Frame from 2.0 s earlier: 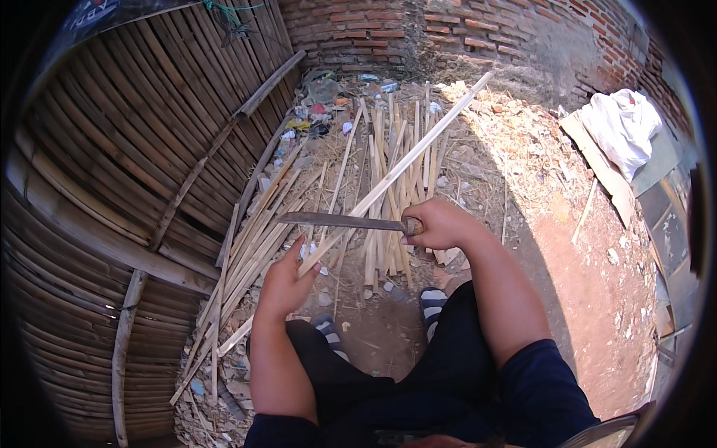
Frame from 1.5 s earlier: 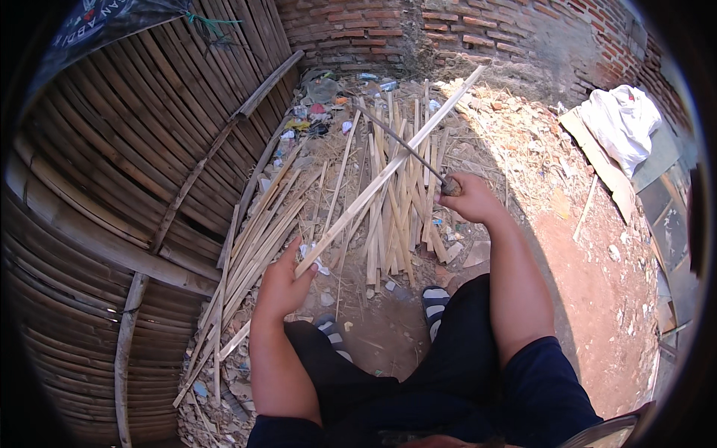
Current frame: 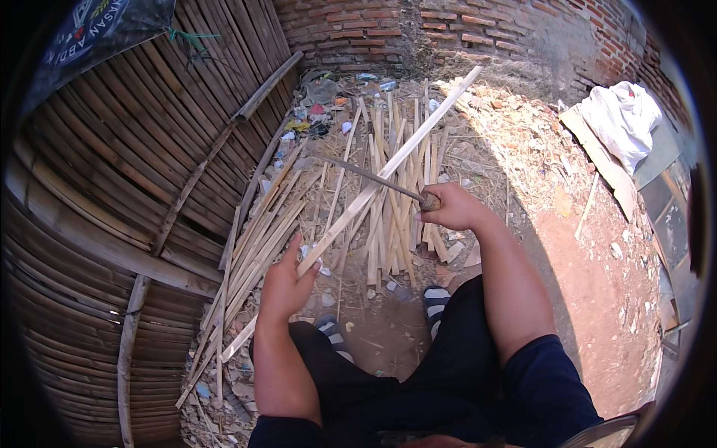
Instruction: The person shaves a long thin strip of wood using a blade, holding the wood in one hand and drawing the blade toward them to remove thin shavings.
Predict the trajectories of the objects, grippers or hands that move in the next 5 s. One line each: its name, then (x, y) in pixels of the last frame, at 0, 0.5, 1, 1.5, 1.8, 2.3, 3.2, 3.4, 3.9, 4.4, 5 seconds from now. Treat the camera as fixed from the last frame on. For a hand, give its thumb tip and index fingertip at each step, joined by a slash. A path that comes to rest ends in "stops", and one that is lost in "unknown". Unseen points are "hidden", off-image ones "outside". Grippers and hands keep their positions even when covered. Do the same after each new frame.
machete with wooden handle: (375, 178) (435, 130) (374, 175) (343, 226) (418, 133) (347, 211) (420, 138) (384, 177) (426, 141) (374, 179) (349, 220)
left hand: (313, 268)/(295, 235) (306, 268)/(281, 232) stops
right hand: (418, 221)/(424, 206) (441, 185)/(453, 176) (417, 212)/(423, 194) (401, 243)/(405, 223) (434, 190)/(443, 179) (409, 230)/(413, 210) (436, 193)/(446, 185) (422, 218)/(428, 202) (438, 195)/(446, 185) (421, 218)/(426, 201) (407, 238)/(407, 215)

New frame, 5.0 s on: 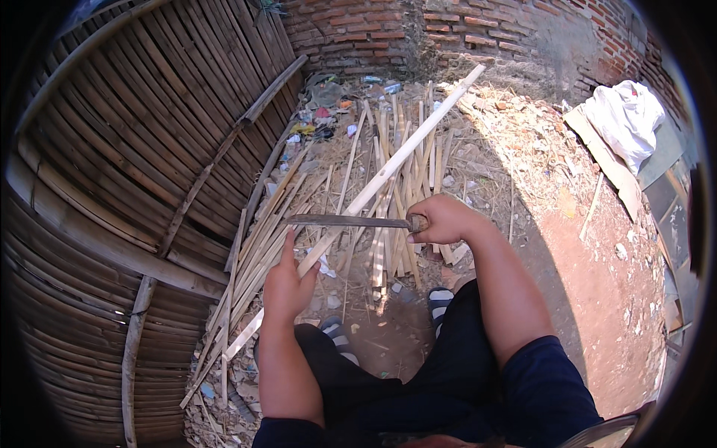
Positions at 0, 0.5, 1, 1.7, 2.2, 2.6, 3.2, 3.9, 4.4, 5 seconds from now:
machete with wooden handle: (356, 222) (368, 208) (401, 166) (376, 187) (409, 159) (358, 212) (372, 196) (391, 164) (352, 230) (357, 224)
right hand: (414, 240)/(414, 218) (422, 236)/(423, 216) (434, 212)/(439, 194) (425, 224)/(428, 205) (432, 208)/(439, 194) (413, 236)/(414, 218) (422, 226)/(424, 209) (432, 208)/(439, 194) (414, 241)/(417, 223) (418, 239)/(422, 222)

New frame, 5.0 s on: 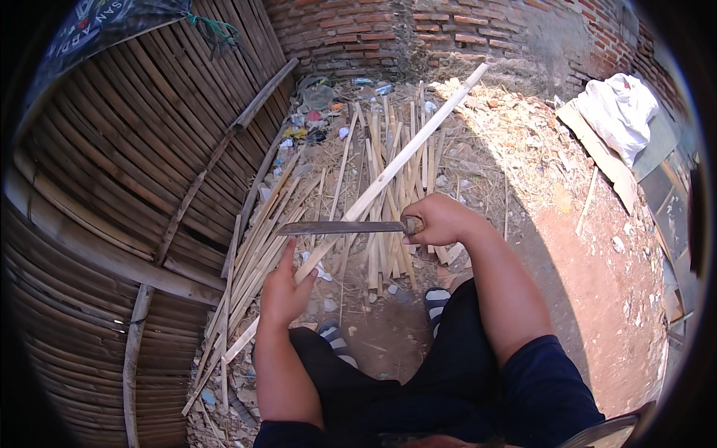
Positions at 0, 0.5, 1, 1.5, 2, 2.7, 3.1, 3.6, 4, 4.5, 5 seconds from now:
machete with wooden handle: (350, 227) (400, 160) (421, 139) (372, 184) (335, 233) (330, 235) (365, 184) (361, 191) (359, 178) (330, 244) (370, 188)
left hand: (311, 274)/(289, 238) (314, 274)/(291, 238) (306, 272)/(282, 236) (309, 270)/(281, 235) (313, 268)/(286, 233) (311, 270)/(282, 236) (314, 271)/(286, 233) (311, 268)/(274, 231) (313, 270)/(276, 232) (316, 271)/(283, 234) (310, 271)/(283, 234)
right hand: (410, 240)/(414, 223) (435, 209)/(441, 193) (435, 196)/(442, 191) (412, 223)/(416, 210) (397, 244)/(397, 224) (389, 245)/(392, 222) (407, 224)/(414, 209) (404, 230)/(408, 215) (400, 220)/(404, 205) (392, 247)/(393, 227) (418, 222)/(424, 207)

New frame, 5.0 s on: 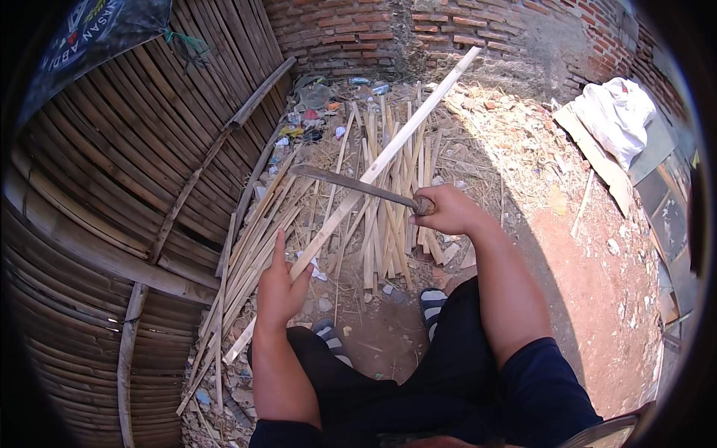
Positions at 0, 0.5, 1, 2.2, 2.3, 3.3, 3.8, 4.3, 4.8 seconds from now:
machete with wooden handle: (364, 188) (415, 135) (398, 148) (478, 149) (493, 152) (486, 149) (413, 194) (327, 256) (371, 258)
long pale wood strip: (357, 190) (348, 203) (325, 199) (273, 272) (264, 268) (359, 215) (359, 215) (359, 215) (374, 227)
thin narrow wood strip: (337, 171) (337, 171) (337, 171) (337, 171) (337, 171) (337, 171) (337, 171) (337, 171) (333, 199)
crumpled white scrap: (317, 269) (317, 269) (317, 269) (317, 269) (317, 269) (317, 269) (317, 269) (317, 269) (346, 261)
left hand: (304, 271)/(276, 234) (297, 276)/(271, 237) (260, 320)/(229, 281) (233, 426)/(197, 397) (235, 422)/(201, 391) (281, 283)/(252, 265) (259, 370)/(250, 372) (274, 399)/(273, 397) (268, 403)/(267, 400)
right hand: (412, 223)/(418, 208) (432, 192)/(439, 184) (424, 204)/(430, 190) (460, 177)/(467, 181) (472, 176)/(477, 183) (468, 177)/(472, 183) (429, 224)/(434, 221) (353, 267)/(353, 254) (376, 256)/(379, 253)

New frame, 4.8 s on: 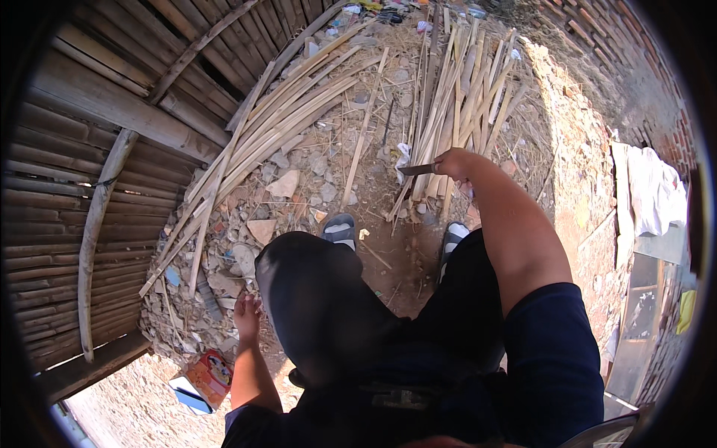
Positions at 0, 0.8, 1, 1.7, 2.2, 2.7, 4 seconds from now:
machete with wooden handle: (423, 169) (367, 159) (411, 153) (530, 152) (555, 139) (574, 121) (524, 87)
long weathered wood strip: (222, 171) (222, 171) (222, 171) (216, 187) (229, 171) (235, 184) (466, 92)
crumpled white scrap: (402, 161) (336, 149) (389, 146) (402, 152) stops
left hand: (247, 296)/(245, 290) (243, 275)/(240, 267) (242, 270)/(238, 265) (213, 248)/(185, 241) (212, 249)/(192, 233) (212, 251)/(192, 234) (404, 142)/(387, 98)
right hand: (433, 170)/(433, 167) (397, 178)/(382, 164) (429, 161)/(419, 153) (564, 171)/(557, 173) (584, 176)/(576, 174) (603, 185)/(598, 166) (529, 155)/(536, 143)

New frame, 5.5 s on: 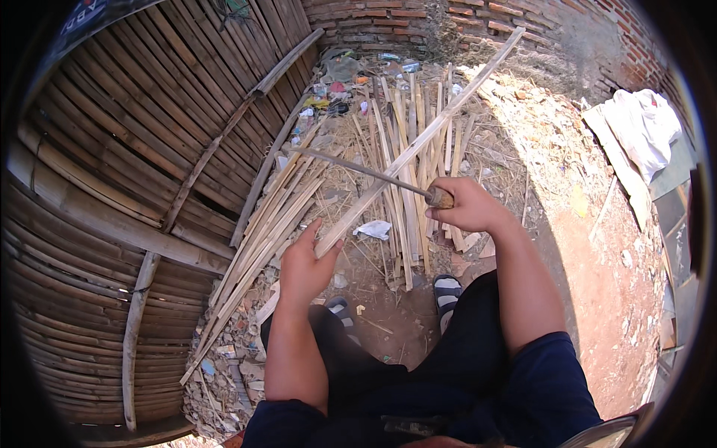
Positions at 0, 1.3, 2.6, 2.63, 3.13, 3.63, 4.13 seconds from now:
machete with wooden handle: (375, 175) (401, 135) (435, 115) (436, 111) (376, 162) (347, 201) (339, 212)
right hand: (433, 212)/(437, 195) (441, 192)/(447, 182) (452, 177)/(458, 169) (455, 172)/(462, 166) (428, 205)/(436, 198) (413, 226)/(412, 215) (407, 228)/(410, 216)

